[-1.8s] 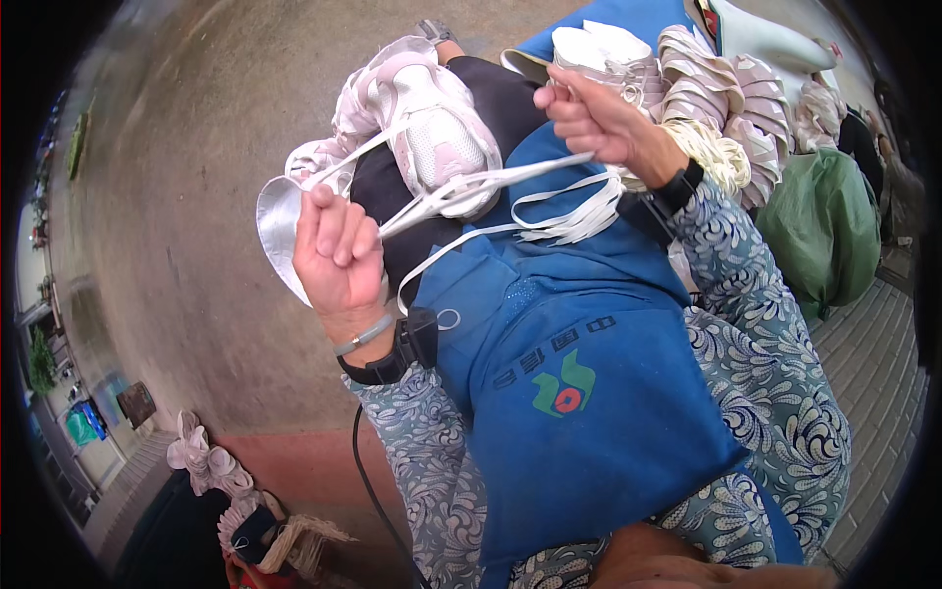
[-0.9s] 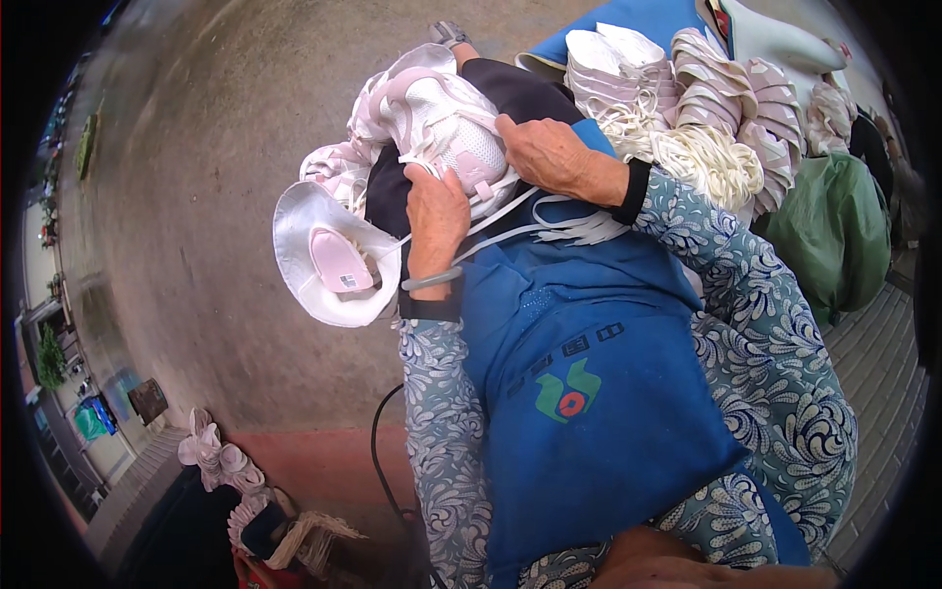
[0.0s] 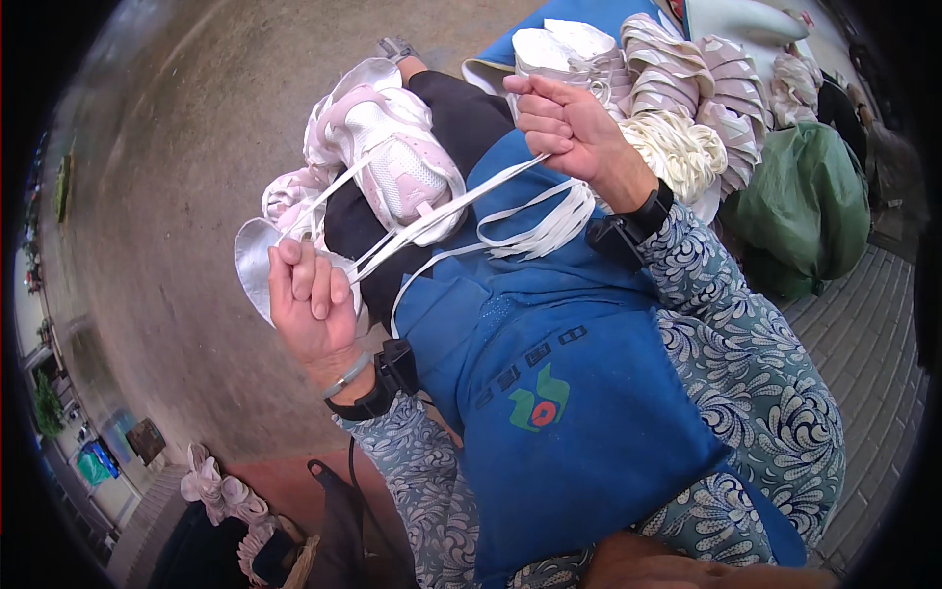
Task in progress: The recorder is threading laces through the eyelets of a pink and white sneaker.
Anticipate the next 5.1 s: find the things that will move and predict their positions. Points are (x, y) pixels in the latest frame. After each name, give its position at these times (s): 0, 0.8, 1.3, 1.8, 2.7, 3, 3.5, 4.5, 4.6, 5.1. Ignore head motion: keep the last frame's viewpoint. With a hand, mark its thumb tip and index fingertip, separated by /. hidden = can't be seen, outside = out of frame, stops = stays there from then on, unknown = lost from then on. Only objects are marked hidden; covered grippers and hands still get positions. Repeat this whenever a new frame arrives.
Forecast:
pink and white sneaker upper: (400, 159) (400, 159) (398, 166) (399, 168) (399, 168) (399, 168) (416, 157) (420, 156) (420, 159) (431, 162)
white flat shoelace: (386, 206) (353, 210) (432, 205) (407, 210) (364, 167) (354, 177) (386, 203) (419, 203) (415, 220) (390, 156)
left hand: (270, 250)/(291, 257) (310, 259)/(335, 273) (495, 270)/(501, 286) (388, 212)/(417, 212) (243, 345)/(249, 347) (229, 411)/(231, 397) (383, 200)/(360, 176) (399, 253)/(451, 254) (378, 305)/(442, 282) (229, 378)/(242, 383)
right hand: (529, 79)/(507, 90) (490, 191)/(471, 223) (407, 198)/(412, 199) (415, 224)/(416, 244) (509, 116)/(511, 138) (518, 79)/(513, 106) (415, 278)/(425, 292) (420, 218)/(395, 188) (427, 226)/(418, 211) outside/(678, 15)

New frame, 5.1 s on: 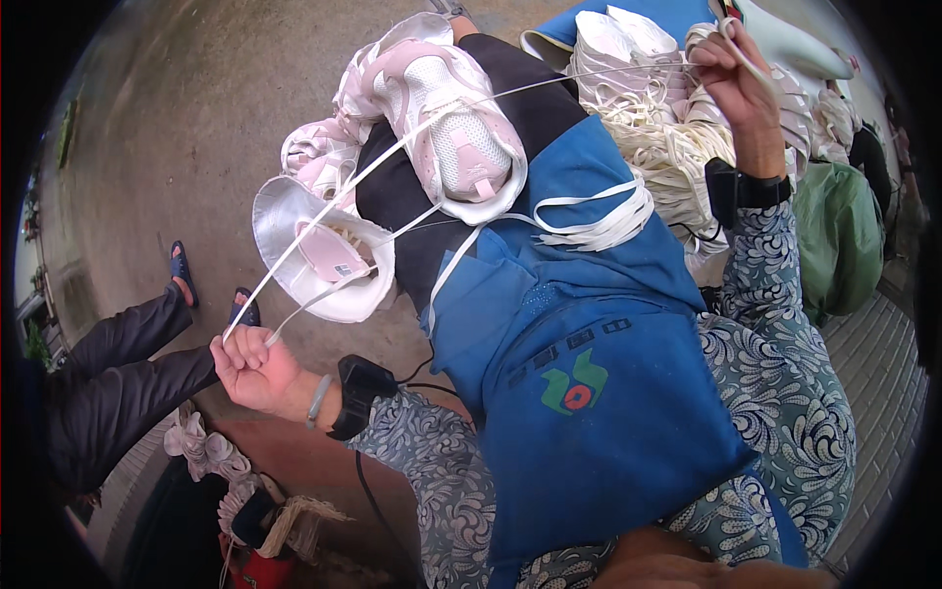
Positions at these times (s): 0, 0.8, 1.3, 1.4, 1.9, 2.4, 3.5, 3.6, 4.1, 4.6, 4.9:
left hand: (211, 344)/(225, 350) (195, 424)/(198, 405) (397, 134)/(401, 143) (402, 130)/(399, 143) (397, 134)/(392, 140) (404, 160)/(405, 161) (406, 139)/(403, 139) (403, 137)/(401, 135) (403, 133)/(400, 139) (400, 137)/(399, 144) (415, 122)/(405, 126)
right hand: (736, 22)/(733, 37) (503, 79)/(499, 83) (475, 110)/(489, 99) (479, 107)/(488, 101) (486, 87)/(492, 89) (527, 120)/(517, 121) (490, 89)/(495, 86) (498, 99)/(503, 95) (483, 92)/(492, 92) (489, 96)/(491, 101) (477, 101)/(486, 91)

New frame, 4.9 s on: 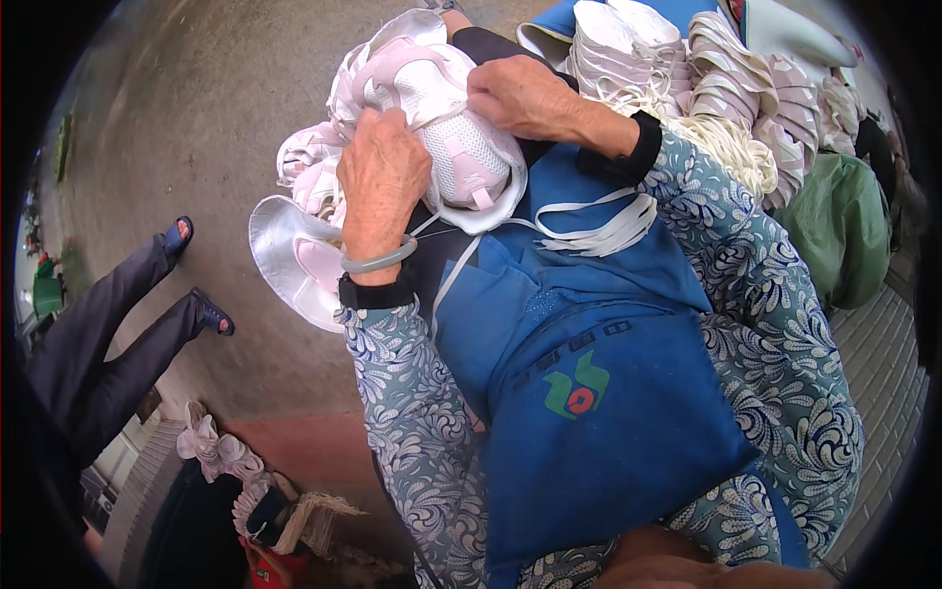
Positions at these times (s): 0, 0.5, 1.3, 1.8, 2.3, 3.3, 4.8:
white flat shoelace: (445, 113) (443, 116) (436, 115) (437, 111) (431, 115) (496, 194) (479, 148)
left hand: (409, 126)/(399, 129) (428, 142)/(411, 136) (414, 150)/(408, 127) (442, 152)/(416, 118) (423, 141)/(417, 116) (472, 162)/(498, 191) (422, 124)/(416, 120)
right hand: (472, 100)/(481, 89) (476, 120)/(483, 89) (488, 126)/(473, 112) (419, 205)/(420, 191) (443, 136)/(450, 123) (574, 390)/(580, 376) (527, 221)/(522, 237)

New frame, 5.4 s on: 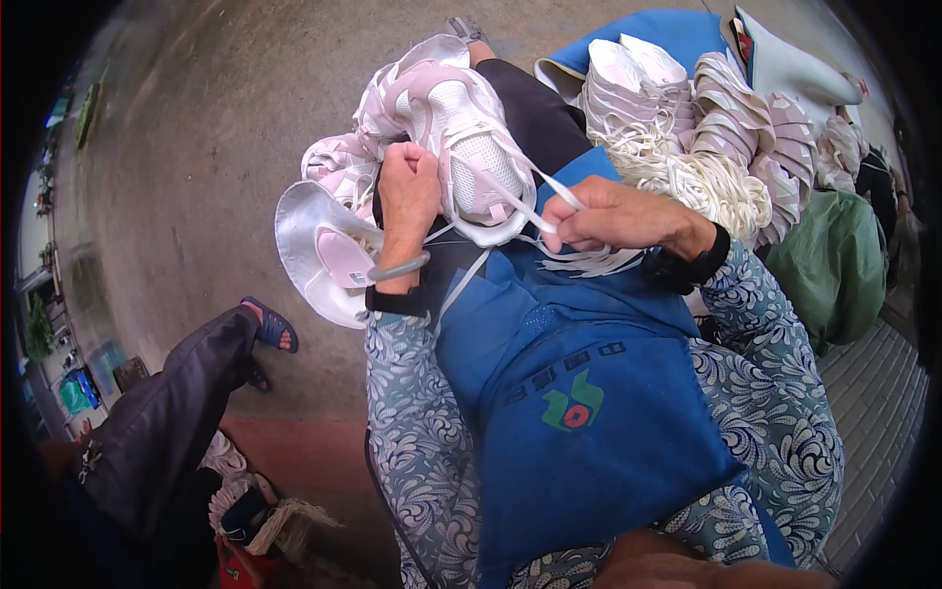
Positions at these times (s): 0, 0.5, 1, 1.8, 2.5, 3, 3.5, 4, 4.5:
white flat shoelace: (497, 169) (474, 170) (467, 148) (465, 185) (471, 178) stops
left hand: (428, 146)/(426, 154) (478, 170)/(499, 175) (485, 179)/(506, 191) (460, 198)/(476, 218) (487, 213)/(484, 228) (526, 221)/(519, 224) (538, 230)/(550, 250) (466, 198)/(489, 200) (462, 197)/(484, 205)
right hand: (566, 237)/(566, 252) (529, 255)/(532, 250) (484, 131)/(491, 128) (491, 162)/(487, 154) (463, 148)/(463, 137) (490, 160)/(468, 145) (520, 191)/(514, 217) (528, 205)/(501, 199) (528, 231)/(525, 235)

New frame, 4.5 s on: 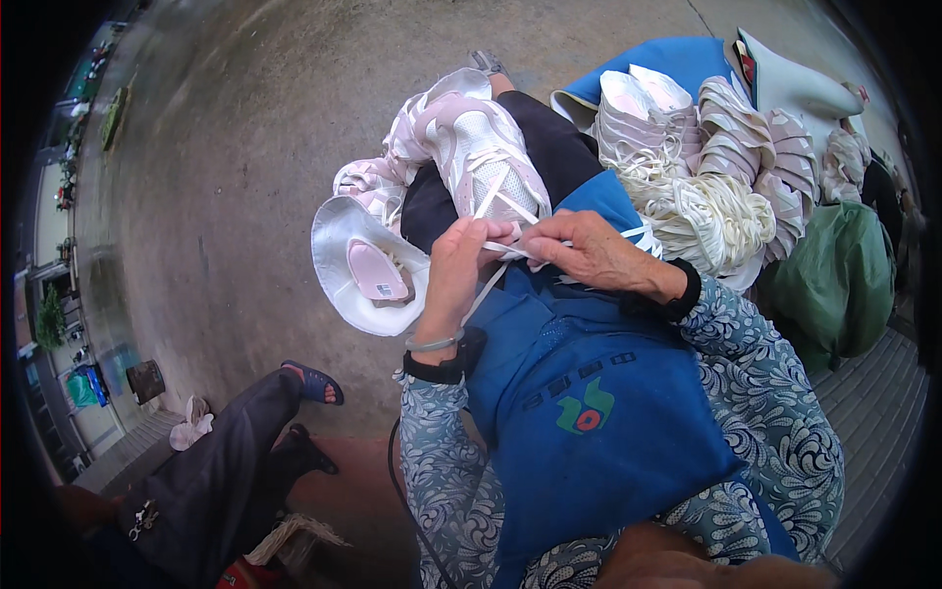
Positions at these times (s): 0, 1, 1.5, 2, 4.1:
white flat shoelace: (496, 199) (488, 170) stops
left hand: (482, 216)/(502, 224) (239, 348)/(242, 328) (425, 193)/(427, 180) (459, 189)/(453, 195) (453, 178)/(453, 180)
right hand: (539, 245)/(538, 251) (599, 136)/(613, 157) (537, 153)/(532, 142) (549, 128)/(555, 125) (550, 169)/(552, 165)

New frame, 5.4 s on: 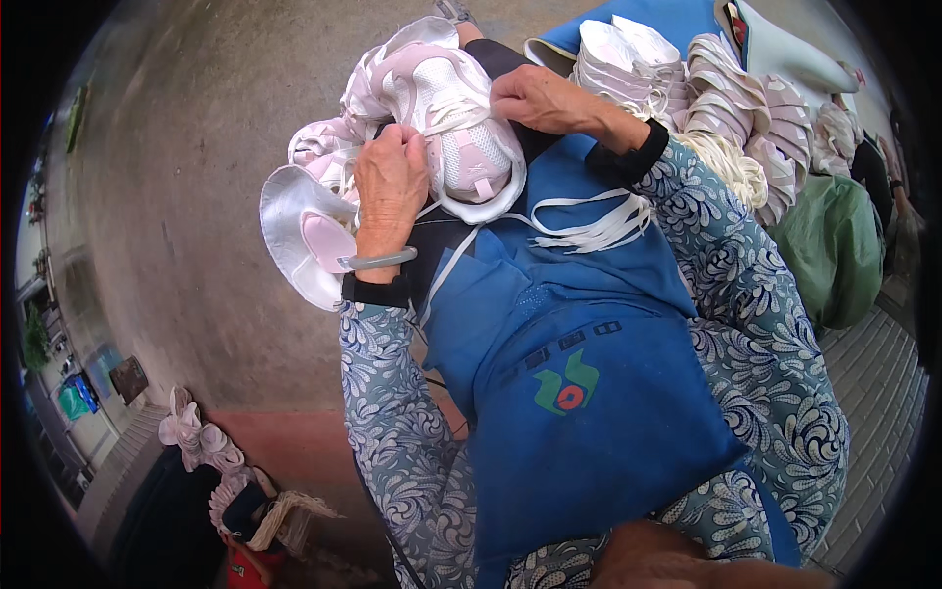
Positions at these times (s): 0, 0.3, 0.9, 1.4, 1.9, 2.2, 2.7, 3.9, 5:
white flat shoelace: (453, 116) (455, 114) (454, 109) (459, 103) (446, 113) (441, 115) (429, 115) (446, 101) (442, 105)
left hand: (421, 134)/(412, 137) (428, 134)/(419, 135) (431, 148)/(425, 129) (452, 130)/(447, 125) (526, 189)/(520, 182) (509, 179)/(510, 173) (450, 153)/(458, 149) (446, 152)/(441, 151) (455, 141)/(448, 133)
right hand: (500, 102)/(510, 107) (494, 119)/(507, 95) (508, 128)/(497, 109) (494, 131)/(500, 123) (503, 123)/(507, 114) (504, 126)/(506, 117) (463, 145)/(458, 131) (482, 140)/(484, 132) (489, 142)/(492, 131)

